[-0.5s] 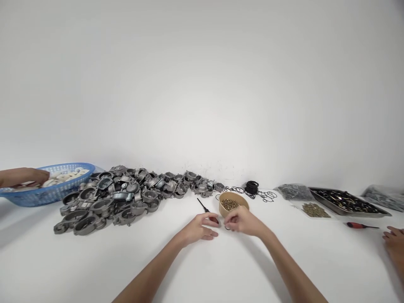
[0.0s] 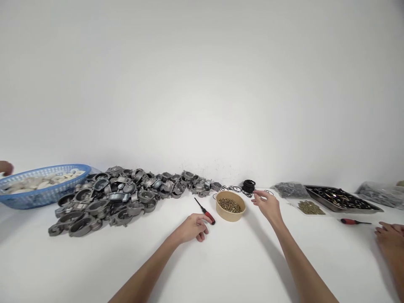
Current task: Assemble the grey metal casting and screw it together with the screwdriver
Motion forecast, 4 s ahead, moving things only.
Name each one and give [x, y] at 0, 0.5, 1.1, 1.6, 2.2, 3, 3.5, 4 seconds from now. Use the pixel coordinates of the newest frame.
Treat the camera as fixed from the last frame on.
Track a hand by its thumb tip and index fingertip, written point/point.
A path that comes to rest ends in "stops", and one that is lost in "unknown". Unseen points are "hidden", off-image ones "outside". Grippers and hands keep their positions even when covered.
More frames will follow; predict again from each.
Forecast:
red-handled screwdriver: [206, 213] [205, 213] [252, 191] [246, 194] [242, 192] [243, 187] [238, 191] [242, 191]
left hand: [207, 228]/[211, 224] [198, 234]/[202, 241] stops
right hand: [255, 194]/[253, 192] [210, 218]/[207, 213] [254, 192]/[251, 190] [247, 195]/[244, 194] [244, 192]/[244, 192] [245, 187]/[242, 187] [239, 190]/[238, 191] [245, 192]/[244, 191]

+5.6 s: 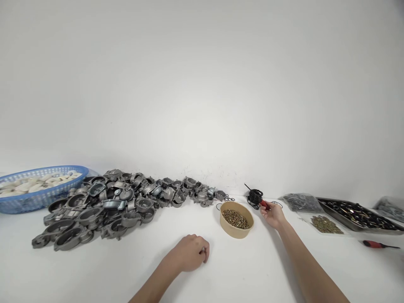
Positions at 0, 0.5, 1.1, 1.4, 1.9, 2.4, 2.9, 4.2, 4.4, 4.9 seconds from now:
red-handled screwdriver: [261, 201] [258, 200] [256, 202] [253, 203] [236, 190] [204, 212] [210, 219] [258, 219] stops
small bunch of black O-rings: [254, 201] [252, 201] [251, 204] [249, 204] [228, 192] [197, 215] [202, 220] [203, 228] [203, 230] [204, 232]
left hand: [199, 254]/[203, 264] [199, 253]/[203, 264] [199, 253]/[203, 264] [199, 253]/[204, 264] [203, 219]/[205, 213] [203, 217]/[203, 207] [198, 214]/[201, 211] [201, 223]/[208, 213] [204, 226]/[211, 215] [207, 226]/[209, 217]
right hand: [263, 201]/[265, 201] [258, 198]/[264, 202] [256, 201]/[265, 203] [255, 201]/[261, 200] [239, 190]/[243, 188] [207, 216]/[214, 216] [213, 220]/[219, 220] [225, 217]/[224, 213] [207, 230]/[206, 224] [207, 230]/[210, 226]

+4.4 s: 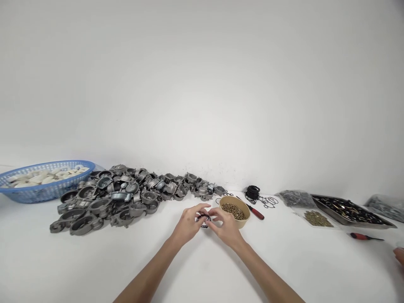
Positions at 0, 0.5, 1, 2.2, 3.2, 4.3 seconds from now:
red-handled screwdriver: [254, 210] [254, 210] [254, 210] [253, 209] [287, 209] [278, 213]
small bunch of black O-rings: [204, 220] [205, 221] [251, 185] hidden hidden hidden
left hand: [205, 216]/[211, 206] [207, 216]/[209, 209] [203, 211]/[207, 209] [201, 225]/[207, 222] [202, 226]/[207, 224] [203, 232]/[208, 230]
right hand: [207, 220]/[207, 214] [208, 219]/[210, 216] [252, 183]/[254, 183] [253, 212]/[255, 214] [286, 208]/[286, 209] [251, 205]/[247, 202]

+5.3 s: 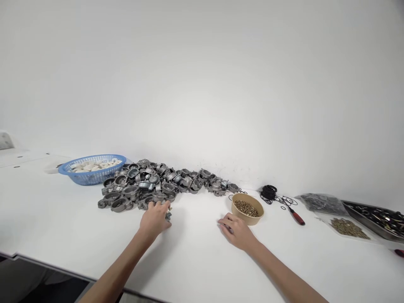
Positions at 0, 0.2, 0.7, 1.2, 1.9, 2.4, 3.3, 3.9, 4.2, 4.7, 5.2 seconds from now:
grey casting body with white insert: [164, 214] [181, 210] [215, 217] [214, 219] [214, 219] [208, 220] [213, 224] [215, 224] [216, 222] [213, 225] [217, 227]
grey casting cover: hidden hidden hidden hidden [221, 194] [229, 202] [217, 217] [218, 218] [220, 216] [216, 219] [218, 218]
left hand: [167, 222]/[169, 209] [186, 219]/[183, 206] [216, 234]/[220, 208] [196, 197]/[201, 189] [217, 200]/[217, 200] [213, 233]/[211, 209] [218, 236]/[218, 204] [217, 235]/[217, 202] [218, 229]/[218, 203] [214, 232]/[216, 208] [213, 225]/[214, 192]
right hand: [223, 224]/[218, 224] [220, 222]/[216, 220] [219, 220]/[217, 209] [215, 225]/[217, 211] [228, 208]/[228, 195] [230, 207]/[236, 194] [220, 226]/[216, 208] [247, 206]/[242, 203] [248, 204]/[244, 206] [248, 205]/[245, 205] [242, 199]/[241, 200]

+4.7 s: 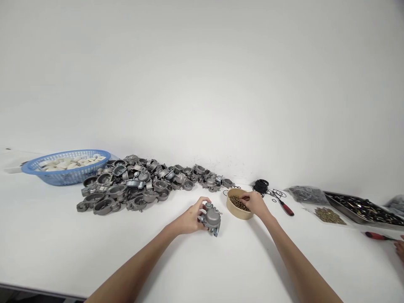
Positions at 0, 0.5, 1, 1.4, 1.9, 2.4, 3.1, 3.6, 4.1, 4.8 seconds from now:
small brass screw: hidden [235, 195] [219, 209] [226, 212] [225, 220] [226, 221] [223, 212] [222, 217] [222, 219] [220, 223]
small brass screw: hidden hidden [216, 209] [209, 215] [209, 221] [209, 222] hidden hidden hidden hidden
left hand: [210, 230]/[212, 205] [210, 224]/[210, 189] [217, 211]/[218, 209] [209, 215]/[212, 217] [208, 220]/[212, 223] [209, 222]/[211, 225] [217, 232]/[216, 215] [215, 231]/[216, 213] [218, 233]/[214, 215] [218, 233]/[213, 214]
right hand: [242, 199]/[238, 199] [237, 195]/[236, 195] [220, 211]/[218, 211] [228, 211]/[226, 214] [232, 221]/[224, 226] [233, 221]/[227, 227] [224, 212]/[223, 212] [223, 218]/[222, 219] [224, 219]/[222, 222] [222, 225]/[220, 227]

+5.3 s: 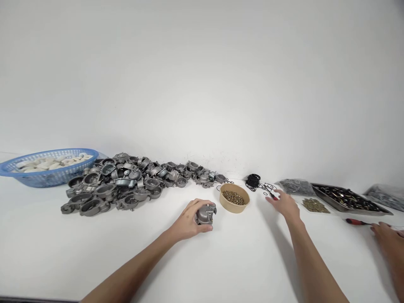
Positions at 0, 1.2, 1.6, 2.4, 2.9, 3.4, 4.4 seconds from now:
red-handled screwdriver: [273, 197] [293, 190] [229, 207] [228, 206] [228, 209] [228, 210] [228, 213]
grey casting body with white insert: [203, 219] [195, 215] stops
left hand: [212, 228]/[212, 204] [203, 222]/[201, 207] [203, 224]/[201, 205] [203, 224]/[201, 205] [204, 223]/[202, 208] [201, 209]/[203, 208] [195, 204]/[201, 207]
right hand: [267, 195]/[272, 191] [296, 186]/[300, 184] [238, 194]/[239, 196] [237, 195]/[238, 197] [234, 203]/[234, 204] [236, 207]/[232, 204] [236, 207]/[232, 207]

